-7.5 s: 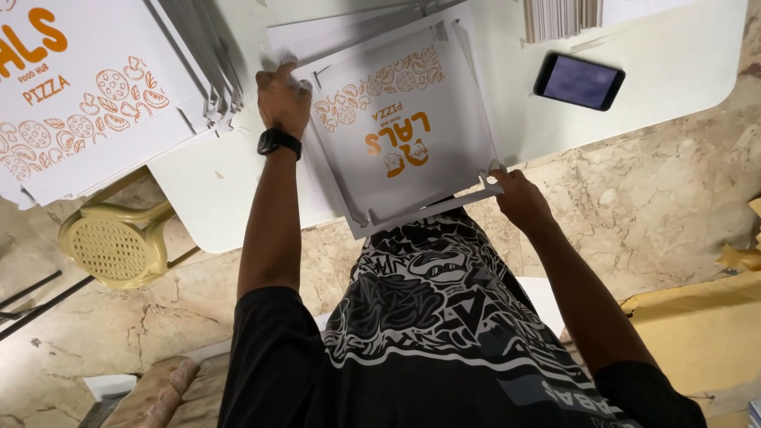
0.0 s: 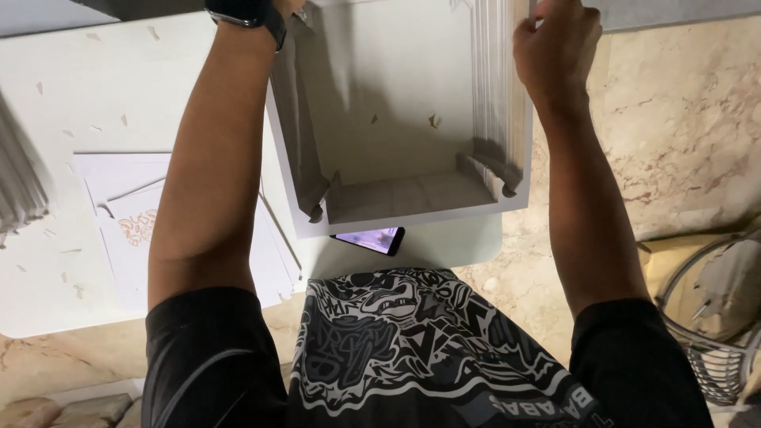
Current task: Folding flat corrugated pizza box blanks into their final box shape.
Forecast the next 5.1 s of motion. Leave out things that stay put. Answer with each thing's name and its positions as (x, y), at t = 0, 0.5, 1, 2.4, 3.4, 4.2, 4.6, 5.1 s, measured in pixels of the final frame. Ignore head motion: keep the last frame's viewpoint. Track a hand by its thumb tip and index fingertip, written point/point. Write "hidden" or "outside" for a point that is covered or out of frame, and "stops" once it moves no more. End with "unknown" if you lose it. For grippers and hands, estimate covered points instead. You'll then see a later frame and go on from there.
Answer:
printed LALS pizza box blank: (178, 238) (178, 238) (178, 238) (178, 238) (201, 247) (165, 286) (82, 340) (113, 322)
white cardboard border offcut: (398, 101) (392, 92) outside stops
right hand: (540, 26)/(541, 37) (528, 28)/(544, 50) (562, 40)/(556, 31) (511, 228)/(515, 231) (286, 261)/(293, 241) (237, 285)/(251, 270) (216, 340)/(218, 327) (206, 405)/(227, 421)

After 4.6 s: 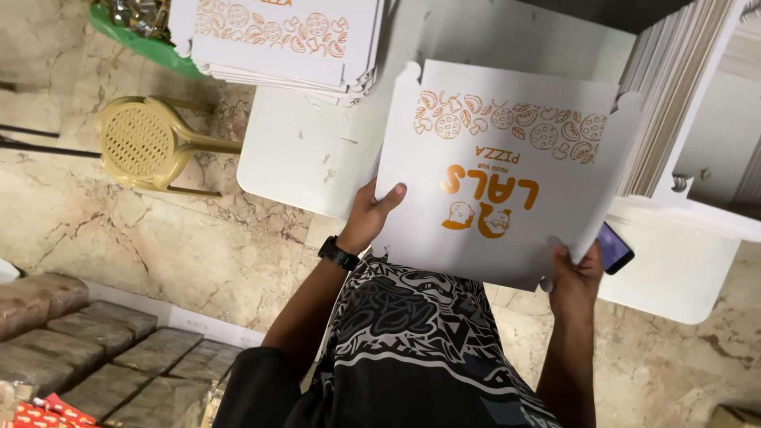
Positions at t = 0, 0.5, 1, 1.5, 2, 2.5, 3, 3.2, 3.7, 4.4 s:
printed LALS pizza box blank: (499, 176) (511, 178) (433, 181) outside (318, 57) stops
printed LALS pizza box blank: (442, 97) (442, 97) (442, 97) (442, 97) (442, 97) (454, 175) (450, 178) (450, 185) (446, 186) (442, 188)
left hand: (411, 178)/(411, 179) (399, 189)/(305, 127) (351, 214)/(354, 215) (253, 11)/(270, 37) (364, 202)/(355, 186) (389, 236)/(357, 236) (427, 235)/(423, 252) (423, 260)/(425, 272) (468, 248)/(460, 236) (488, 262)/(486, 200)
right hand: (555, 241)/(567, 230) (601, 278)/(626, 300) (659, 238)/(728, 203) (520, 246)/(527, 229) (496, 262)/(512, 256) (493, 270)/(509, 263) (439, 242)/(459, 192) (440, 248)/(458, 198) (487, 277)/(479, 286) (472, 274)/(470, 283)

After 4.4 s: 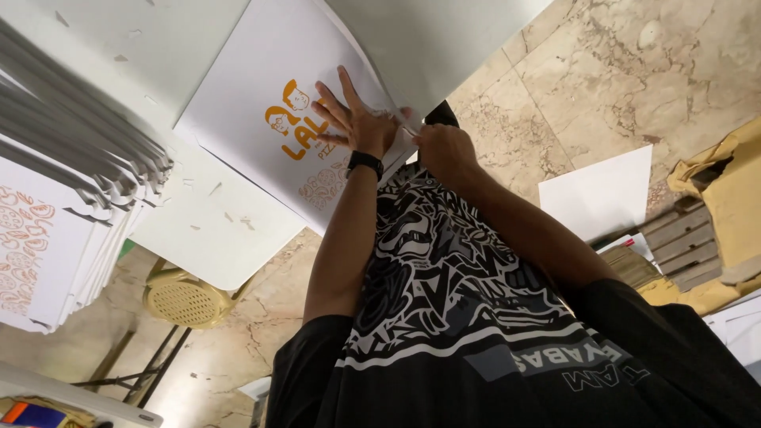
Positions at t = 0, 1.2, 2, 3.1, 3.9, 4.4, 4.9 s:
left hand: (415, 108)/(336, 71) (416, 114)/(345, 69) (327, 204)/(332, 211) (353, 199)/(348, 206) (339, 210)/(355, 209) (352, 195)/(376, 195) (362, 180)/(381, 184)
right hand: (413, 139)/(424, 143) (395, 154)/(412, 169) (344, 180)/(364, 189) (339, 206)/(344, 200) (336, 198)/(348, 193) (360, 186)/(361, 176) (343, 193)/(352, 188)

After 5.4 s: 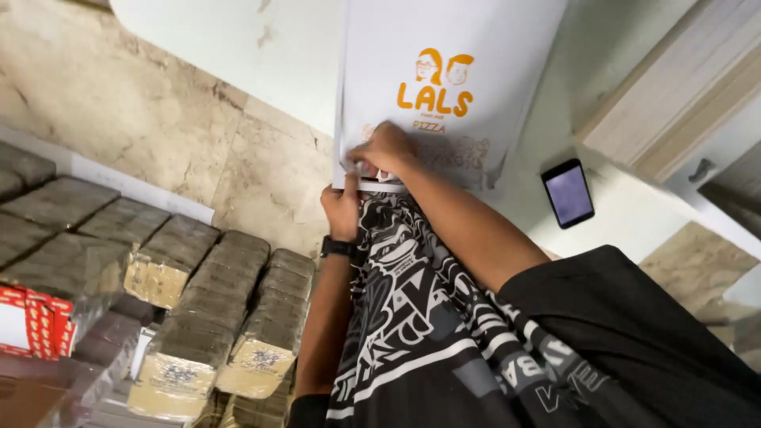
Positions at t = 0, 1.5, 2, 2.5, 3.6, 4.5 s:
printed LALS pizza box blank: (438, 89) (452, 100) (452, 94) (447, 93) (451, 104) (454, 84)
white cardboard border offcut: hidden hidden hidden hidden (451, 104) (454, 84)
left hand: (353, 171)/(361, 193) (533, 109)/(643, 89) (447, 202)/(485, 136) (440, 197)/(482, 132) (339, 126)/(316, 115) (357, 130)/(342, 129)
right hand: (344, 158)/(362, 165) (449, 196)/(436, 196) (428, 203)/(415, 207) (408, 208)/(408, 217) (472, 212)/(491, 213) (363, 135)/(368, 145)

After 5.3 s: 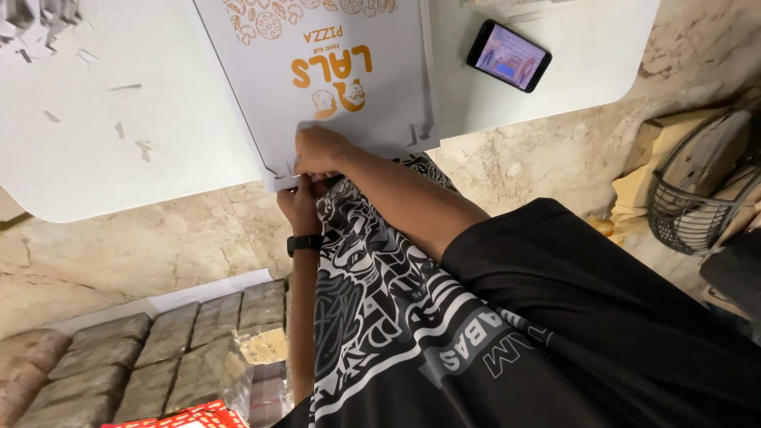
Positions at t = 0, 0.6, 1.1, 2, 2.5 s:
printed LALS pizza box blank: (327, 69) (330, 68) (338, 74) (324, 51) (339, 43)
white cardboard border offcut: (327, 69) (333, 73) (338, 83) (323, 51) (337, 43)
left hand: (306, 171)/(308, 175) (282, 173)/(300, 183) (312, 164)/(325, 186) (270, 179)/(296, 192) (216, 2)/outside
right hand: (300, 174)/(312, 177) (271, 170)/(298, 172) (275, 171)/(281, 166) (428, 149)/(432, 132) (441, 149)/(440, 126)

